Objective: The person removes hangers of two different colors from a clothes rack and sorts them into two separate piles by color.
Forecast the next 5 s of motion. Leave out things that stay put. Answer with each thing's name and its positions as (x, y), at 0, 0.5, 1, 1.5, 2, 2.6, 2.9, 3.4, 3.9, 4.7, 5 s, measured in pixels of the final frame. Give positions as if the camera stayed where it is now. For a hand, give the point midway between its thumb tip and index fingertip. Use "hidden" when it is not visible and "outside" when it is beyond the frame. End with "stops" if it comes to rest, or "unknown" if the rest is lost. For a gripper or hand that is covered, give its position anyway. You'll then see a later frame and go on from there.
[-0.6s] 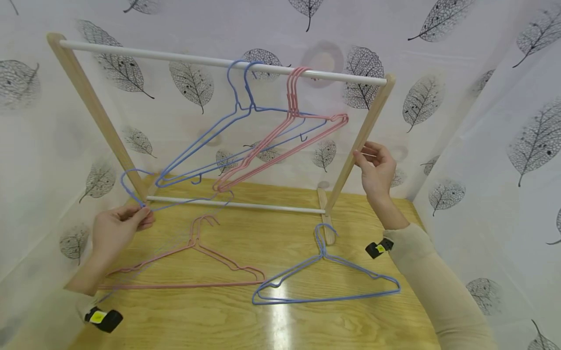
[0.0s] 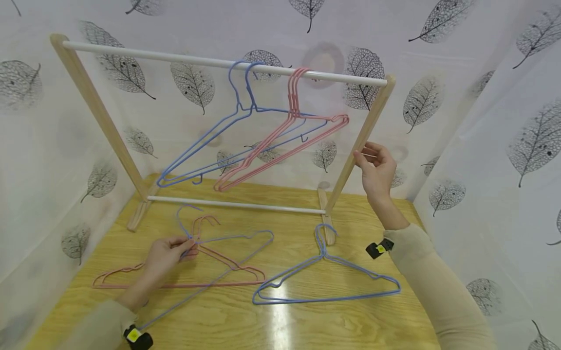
blue wire hanger: (198, 259) (242, 272) (285, 274) (313, 272) (321, 272) stops
left hand: (192, 242) (239, 253) (284, 257) (312, 255) (321, 253) (319, 248) (313, 239) (294, 206) (252, 137) (233, 109) (238, 107)

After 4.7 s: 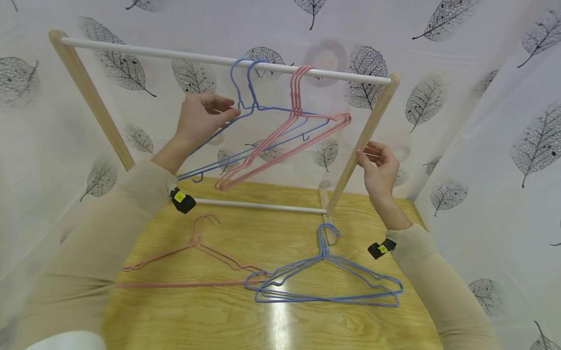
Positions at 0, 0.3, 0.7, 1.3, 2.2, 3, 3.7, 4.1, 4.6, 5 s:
light blue wire hanger: (242, 128) (243, 128) (232, 116) (186, 108) (153, 159) (165, 218) (208, 245) (234, 258) (272, 268) (300, 269)
left hand: (235, 107) (240, 104) (227, 94) (183, 85) (147, 138) (157, 199) (204, 230) (227, 242) (269, 248) (298, 250)

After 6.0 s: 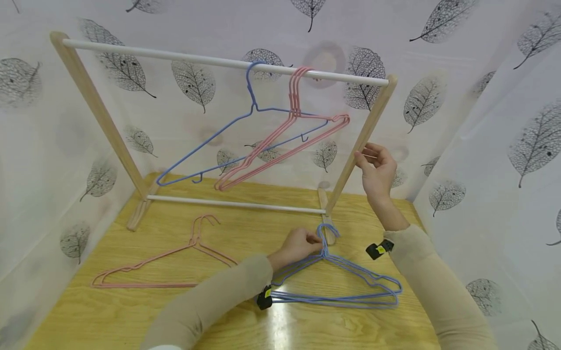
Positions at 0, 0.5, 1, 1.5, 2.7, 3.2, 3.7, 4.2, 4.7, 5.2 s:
blue hanger with small hooks: (253, 129) (253, 129) (253, 129) (253, 129) (258, 129) (238, 118) (210, 118) (197, 155) (189, 192) (206, 225)
left hand: (324, 247) (313, 235) (299, 213) (271, 150) (259, 106) (239, 94) (208, 94) (191, 129) (185, 171) (202, 206)

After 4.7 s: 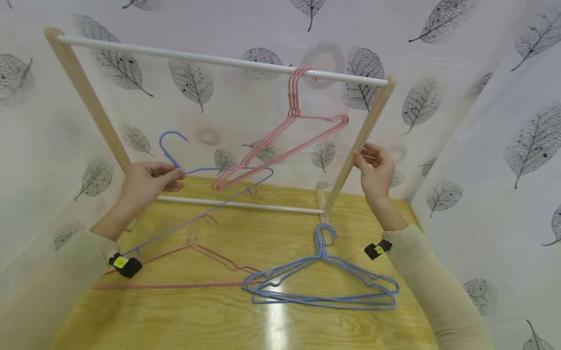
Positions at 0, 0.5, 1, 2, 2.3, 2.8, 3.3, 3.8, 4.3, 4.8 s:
blue hanger with small hooks: (187, 193) (204, 225) (239, 249) (310, 267) (321, 269) (320, 273) stops
left hand: (182, 171) (199, 206) (237, 229) (312, 248) (320, 249) (318, 246) (314, 229) (301, 203) (275, 144) (271, 123)

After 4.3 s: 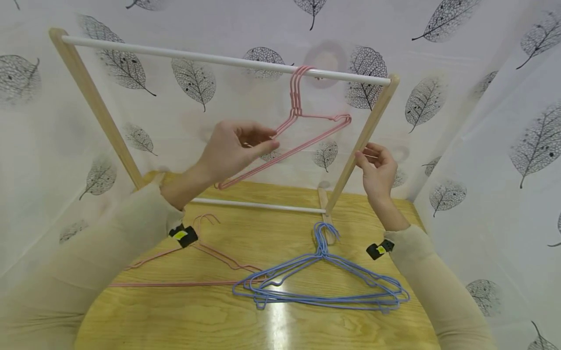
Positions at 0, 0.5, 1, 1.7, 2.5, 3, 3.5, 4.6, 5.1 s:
pink wire hanger: (287, 133) (287, 133) (286, 134) (279, 131) (240, 117) (195, 120) (158, 142) (164, 229) (176, 252)
left hand: (277, 143) (273, 122) (281, 128) (268, 121) (228, 104) (183, 107) (142, 132) (150, 219) (157, 238)

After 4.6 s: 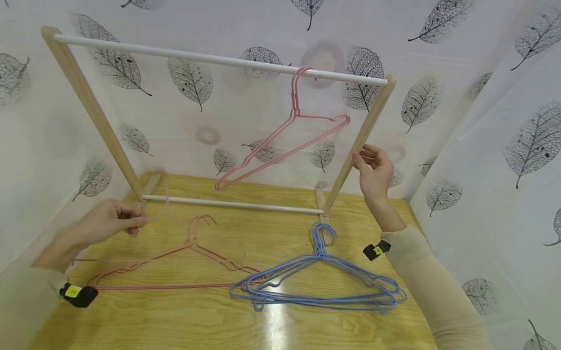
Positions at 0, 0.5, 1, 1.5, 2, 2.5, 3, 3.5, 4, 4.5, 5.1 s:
pink wire hanger: (160, 230) (172, 254) (177, 262) (182, 262) stops
pink wire hanger: (288, 134) (288, 134) (288, 134) (288, 134) (288, 134) (288, 134) (288, 135) (289, 132) (289, 131) (286, 128) (261, 113)
left hand: (145, 221) (152, 240) (162, 244) (165, 230) (174, 199) (204, 183) (216, 179) (226, 170) (236, 159) (226, 151) (195, 141)

